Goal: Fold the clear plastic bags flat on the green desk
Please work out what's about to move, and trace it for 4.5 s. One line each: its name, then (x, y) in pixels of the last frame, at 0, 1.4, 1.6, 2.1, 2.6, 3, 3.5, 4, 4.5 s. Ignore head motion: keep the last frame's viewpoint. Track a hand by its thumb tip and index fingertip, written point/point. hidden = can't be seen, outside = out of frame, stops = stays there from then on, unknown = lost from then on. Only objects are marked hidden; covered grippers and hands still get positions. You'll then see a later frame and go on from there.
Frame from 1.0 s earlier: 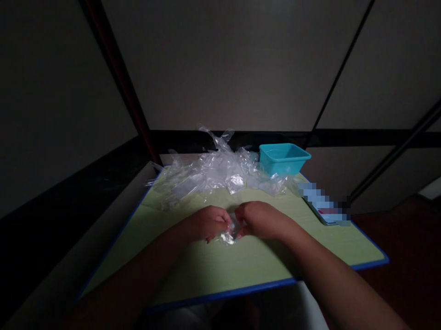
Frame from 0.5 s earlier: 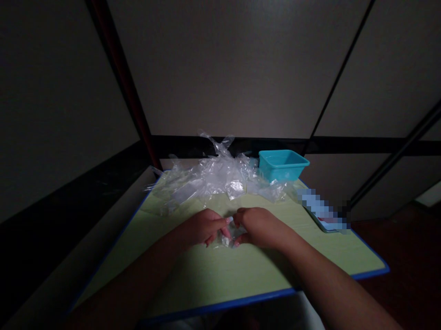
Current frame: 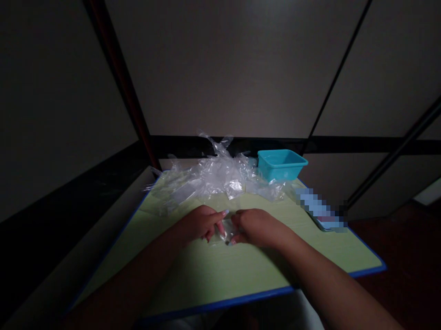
left hand: (228, 211)/(224, 235) (227, 211)/(224, 230) (227, 211)/(224, 229) (226, 212)/(222, 228) (223, 213)/(220, 227) (222, 218)/(216, 231) (222, 214)/(218, 227) (222, 214)/(222, 216) (223, 226)/(228, 224)
right hand: (233, 245)/(236, 229) (233, 243)/(236, 232) (233, 239)/(236, 234) (230, 236)/(235, 233) (231, 237)/(236, 231) (228, 235)/(235, 230) stops

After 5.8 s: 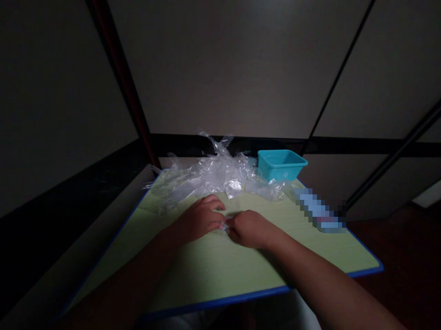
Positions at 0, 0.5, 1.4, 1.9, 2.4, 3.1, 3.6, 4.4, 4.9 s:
clear plastic bag: (224, 226) (224, 226) (226, 226) (223, 225) (230, 227) (231, 227) (230, 227) (231, 228) (234, 228)
left hand: (224, 226)/(225, 226) (223, 224)/(223, 224) (218, 217)/(220, 221) (207, 214)/(220, 212) (223, 220)/(227, 202) (226, 220)/(230, 203) (224, 221)/(228, 203) (222, 221)/(229, 205) (231, 227)/(236, 209)
right hand: (230, 231)/(232, 230) (230, 230)/(233, 231) (239, 233)/(235, 235) (232, 236)/(232, 232) (238, 235)/(240, 232) (231, 239)/(238, 225) (231, 241)/(238, 224) (236, 241)/(241, 223) (235, 240)/(235, 218)

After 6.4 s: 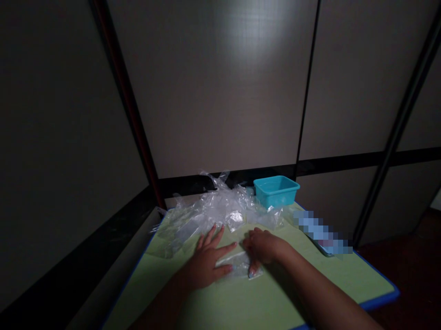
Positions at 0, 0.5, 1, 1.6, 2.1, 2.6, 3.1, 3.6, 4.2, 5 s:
clear plastic bag: (237, 262) (239, 266) (239, 265) (242, 265) (243, 268) (243, 272) stops
left hand: (232, 271)/(235, 244) (236, 276)/(238, 245) (230, 265)/(234, 242) (236, 285)/(240, 251) (236, 290)/(240, 256) unknown
right hand: (249, 272)/(247, 254) (249, 269)/(251, 256) (248, 239)/(247, 238) (252, 251)/(237, 240) (249, 249)/(237, 243) (244, 256)/(235, 250) (244, 254)/(234, 246) (244, 255)/(233, 247) (246, 256)/(238, 250) (241, 259)/(227, 248)

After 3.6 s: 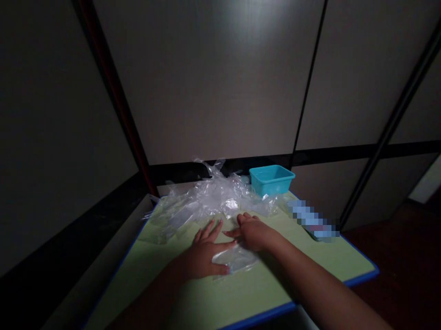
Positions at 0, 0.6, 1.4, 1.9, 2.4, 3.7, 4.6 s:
right hand: (238, 241)/(227, 233) (240, 241)/(232, 236) (234, 244)/(221, 234) (236, 245)/(224, 243) (243, 241)/(247, 234) (243, 227)/(242, 218) (238, 232)/(232, 211)

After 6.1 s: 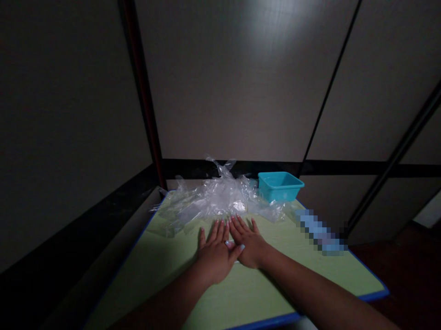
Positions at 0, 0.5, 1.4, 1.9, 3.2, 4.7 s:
clear plastic bag: (235, 252) (236, 249) (245, 246) stops
left hand: (240, 246)/(234, 234) (235, 241)/(229, 221) (240, 256)/(239, 227) (241, 256)/(244, 233) (242, 253)/(243, 248) (238, 254)/(242, 246)
right hand: (228, 245)/(228, 222) (233, 246)/(232, 221) (247, 233)/(239, 224) (252, 231)/(253, 231) (253, 232)/(259, 240) (251, 233)/(255, 237)

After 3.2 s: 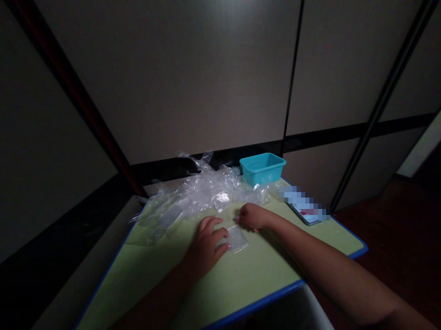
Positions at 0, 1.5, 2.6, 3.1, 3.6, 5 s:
right hand: (237, 221)/(244, 228) (235, 223)/(240, 226) (238, 239)/(247, 240) (240, 239)/(245, 240) (238, 233)/(245, 237) (239, 231)/(245, 236)

